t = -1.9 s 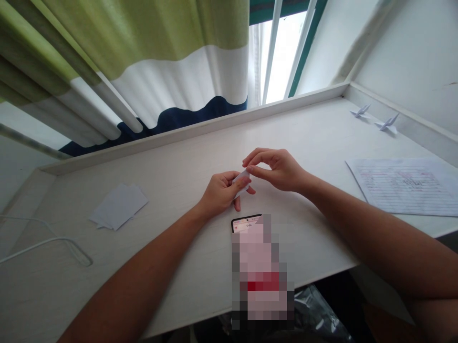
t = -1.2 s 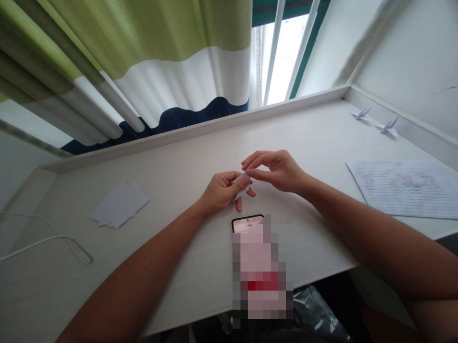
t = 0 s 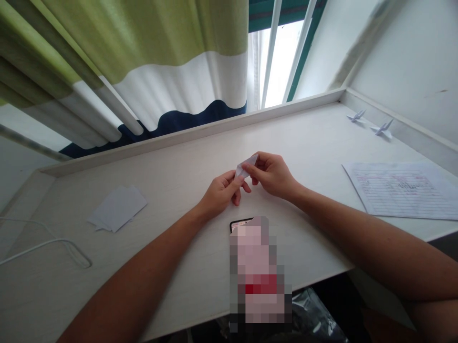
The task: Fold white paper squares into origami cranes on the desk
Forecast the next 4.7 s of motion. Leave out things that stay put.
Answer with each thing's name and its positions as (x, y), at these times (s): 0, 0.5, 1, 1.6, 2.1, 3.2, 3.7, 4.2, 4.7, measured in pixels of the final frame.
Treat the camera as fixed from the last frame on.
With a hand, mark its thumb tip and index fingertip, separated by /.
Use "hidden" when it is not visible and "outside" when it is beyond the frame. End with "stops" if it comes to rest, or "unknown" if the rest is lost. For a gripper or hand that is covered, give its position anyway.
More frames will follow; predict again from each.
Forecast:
partly folded white paper crane: (246, 167) (247, 168) (247, 167) (240, 180) (240, 180) (241, 186) (240, 176) (243, 176) (245, 173)
left hand: (248, 174)/(247, 185) (246, 173)/(247, 185) (247, 174)/(246, 188) (236, 181)/(235, 176) (237, 181)/(237, 180) (237, 185)/(233, 185) (236, 181)/(241, 177) (240, 188)/(247, 178) (243, 193)/(246, 175)
right hand: (239, 165)/(248, 172) (238, 171)/(245, 172) (239, 166)/(246, 173) (243, 180)/(246, 179) (241, 180)/(239, 178) (244, 184)/(239, 185) (243, 174)/(238, 177) (245, 177)/(237, 175) (245, 164)/(242, 159)

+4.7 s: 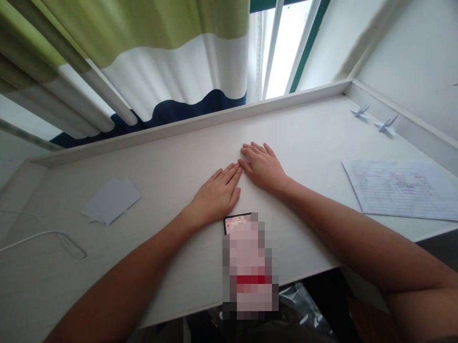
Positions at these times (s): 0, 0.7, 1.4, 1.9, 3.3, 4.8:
partly folded white paper crane: (241, 168) (245, 167) (244, 167) (232, 173) (233, 178) (235, 181)
left hand: (238, 188)/(242, 169) (238, 192)/(240, 173) (239, 194)/(240, 173) (229, 180)/(232, 181) (229, 174)/(230, 178) (229, 181)/(232, 183)
right hand: (241, 159)/(238, 153) (254, 151)/(248, 145) (250, 157)/(243, 152) (235, 173)/(230, 172) (235, 173)/(234, 178) (240, 174)/(234, 180)

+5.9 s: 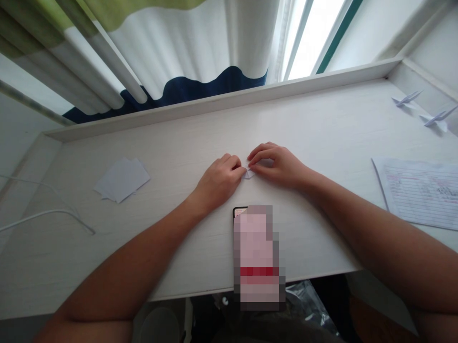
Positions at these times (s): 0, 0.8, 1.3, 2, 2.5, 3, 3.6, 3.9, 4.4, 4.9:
left hand: (241, 172)/(242, 177) (240, 172)/(242, 175) (240, 172)/(241, 175) (233, 160)/(239, 161) (242, 170)/(242, 165) (242, 170)/(244, 170) (241, 169)/(238, 174) (241, 168)/(238, 168) (243, 169)/(243, 171) (244, 169)/(243, 173)
right hand: (252, 165)/(248, 170) (255, 163)/(248, 166) (254, 171)/(245, 173) (254, 174)/(245, 179) (254, 169)/(253, 160) (251, 170)/(248, 167) (252, 171)/(250, 177) (253, 169)/(250, 175) (254, 168)/(253, 173) (251, 169)/(255, 174)

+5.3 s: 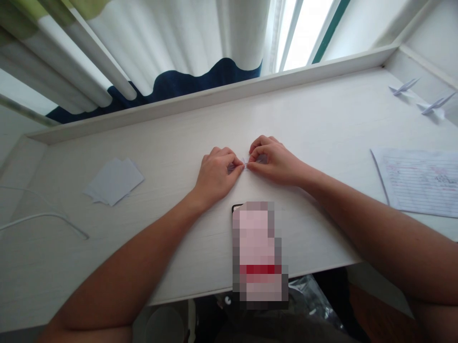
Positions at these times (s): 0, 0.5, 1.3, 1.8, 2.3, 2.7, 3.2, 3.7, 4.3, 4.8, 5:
left hand: (242, 165)/(241, 170) (242, 166)/(243, 166) (240, 167)/(245, 161) (243, 164)/(243, 160) (238, 165)/(243, 157) (238, 166)/(244, 168) (239, 165)/(243, 167) (239, 165)/(245, 156) (241, 165)/(242, 161) stops
right hand: (249, 164)/(252, 168) (249, 165)/(250, 164) (247, 163)/(247, 156) (246, 164)/(248, 158) (247, 164)/(244, 158) (249, 162)/(243, 159) (249, 160)/(244, 161) (252, 160)/(245, 161) (249, 164)/(247, 162) (248, 162)/(244, 165) (248, 163)/(245, 167)

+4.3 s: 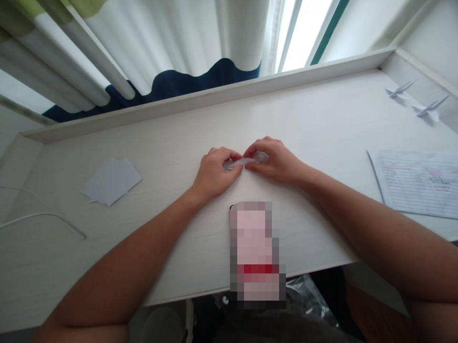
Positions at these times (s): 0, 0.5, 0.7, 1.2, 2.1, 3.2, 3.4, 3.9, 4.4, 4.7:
left hand: (239, 165)/(240, 161) (240, 164)/(240, 163) (240, 164)/(239, 164) (239, 164)/(239, 164) (241, 151)/(238, 156) (244, 158)/(239, 161) (243, 164)/(243, 165) (244, 168)/(243, 170) (243, 167)/(242, 171) (241, 165)/(239, 168)
right hand: (247, 164)/(245, 163) (246, 163)/(243, 165) (247, 163)/(243, 167) (248, 164)/(242, 165) (250, 151)/(248, 142) (249, 152)/(248, 150) (246, 163)/(247, 165) (246, 165)/(247, 168) stops

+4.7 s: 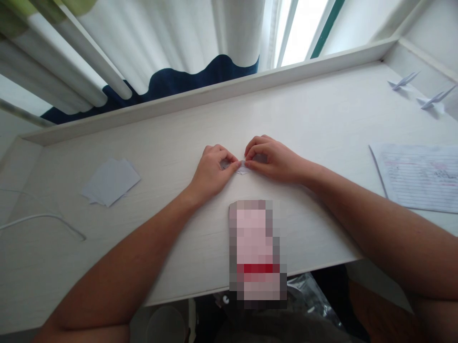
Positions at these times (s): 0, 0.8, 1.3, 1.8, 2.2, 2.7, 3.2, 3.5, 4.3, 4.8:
left hand: (240, 163)/(238, 166) (239, 163)/(232, 172) (236, 164)/(228, 172) (238, 163)/(230, 169) (240, 166)/(237, 170) (240, 166)/(237, 168) (237, 164)/(239, 161) (242, 164)/(240, 162) (242, 166)/(244, 169) (242, 165)/(242, 170)

